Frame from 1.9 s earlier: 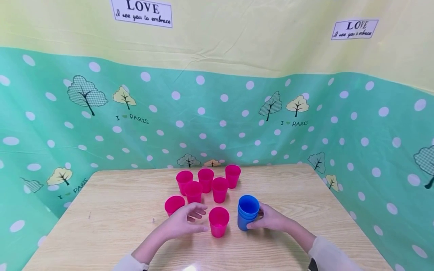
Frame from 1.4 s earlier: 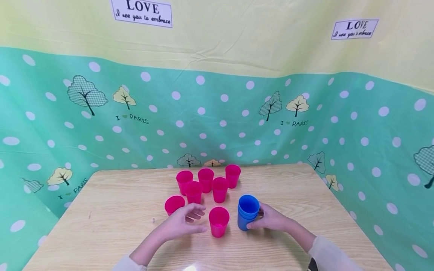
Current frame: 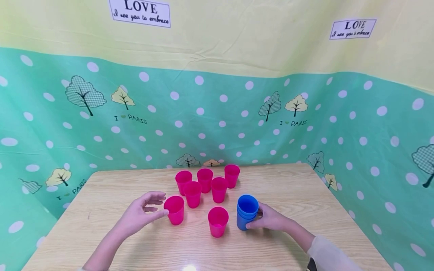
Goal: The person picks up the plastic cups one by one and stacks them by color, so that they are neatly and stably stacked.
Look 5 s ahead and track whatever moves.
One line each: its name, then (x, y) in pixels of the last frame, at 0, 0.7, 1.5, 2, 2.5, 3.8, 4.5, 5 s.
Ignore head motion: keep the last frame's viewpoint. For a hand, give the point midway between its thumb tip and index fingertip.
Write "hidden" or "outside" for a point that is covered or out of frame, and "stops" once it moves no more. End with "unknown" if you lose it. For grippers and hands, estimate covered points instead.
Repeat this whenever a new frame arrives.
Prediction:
pink plastic cup: (175, 210) (173, 211) (173, 213) (176, 220) (180, 228) (184, 235) stops
left hand: (163, 205) (169, 205) (172, 212) (176, 220) (180, 231) (185, 238) stops
right hand: (243, 217) (243, 217) (243, 217) (243, 217) (243, 217) (245, 218) (265, 217) (265, 226)

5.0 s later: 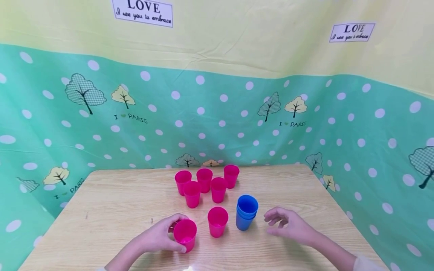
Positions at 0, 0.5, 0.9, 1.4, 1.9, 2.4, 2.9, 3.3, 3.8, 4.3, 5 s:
pink plastic cup: (218, 222) (218, 222) (218, 222) (218, 222) (218, 222) (218, 222) (218, 222) (218, 220) (217, 216) (211, 208) (192, 216)
right hand: (265, 226) (255, 234) (242, 244) (231, 240) (226, 237) (223, 231) (218, 226) (215, 221) (213, 216) (208, 208) (188, 215)

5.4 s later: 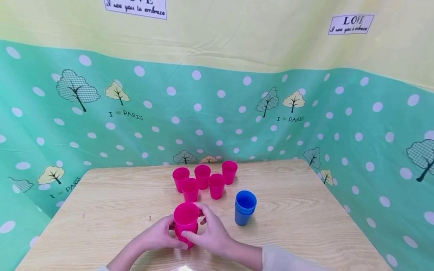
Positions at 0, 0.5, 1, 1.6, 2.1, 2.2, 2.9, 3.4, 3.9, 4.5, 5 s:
pink plastic cup: (186, 219) (186, 224) stops
right hand: (182, 219) (182, 223) (181, 228) (182, 228) (186, 222) (188, 217) (193, 199) (190, 195) (189, 192) stops

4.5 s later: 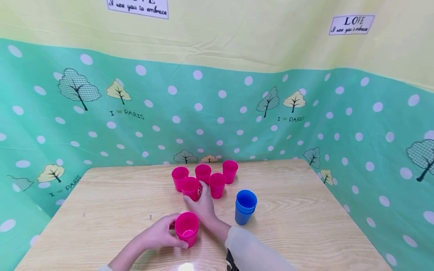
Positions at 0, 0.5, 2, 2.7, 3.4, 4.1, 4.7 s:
pink plastic cup: (187, 226) (187, 226) (188, 226) (187, 226) (187, 230) (187, 234) (187, 236)
pink plastic cup: (191, 189) (190, 189) (189, 191) (188, 193) (186, 202) (187, 211) (189, 216)
right hand: (189, 190) (187, 190) (186, 190) (185, 192) (183, 201) (185, 209) (186, 215)

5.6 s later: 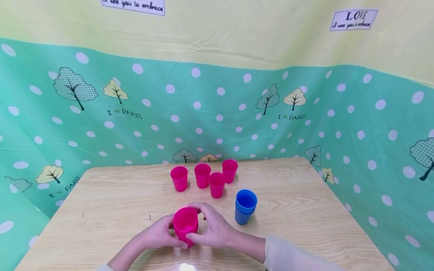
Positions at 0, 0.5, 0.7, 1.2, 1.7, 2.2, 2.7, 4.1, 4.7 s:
right hand: (184, 222) (184, 224) (184, 223) (184, 223) (190, 215) (205, 199) (212, 200) (216, 188) (215, 186)

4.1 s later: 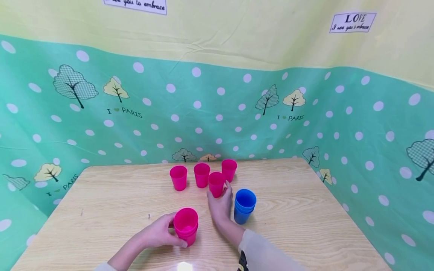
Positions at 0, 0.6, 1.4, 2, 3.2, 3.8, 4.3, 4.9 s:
pink plastic cup: (186, 221) (186, 221) (186, 222) (186, 222) (186, 222) (186, 224) (186, 228) (185, 231)
pink plastic cup: (216, 184) (216, 184) (209, 184) (199, 185) (194, 187) (189, 194) (186, 204) (186, 208)
right hand: (215, 188) (214, 185) (207, 184) (196, 184) (190, 185) (184, 193) (182, 202) (181, 207)

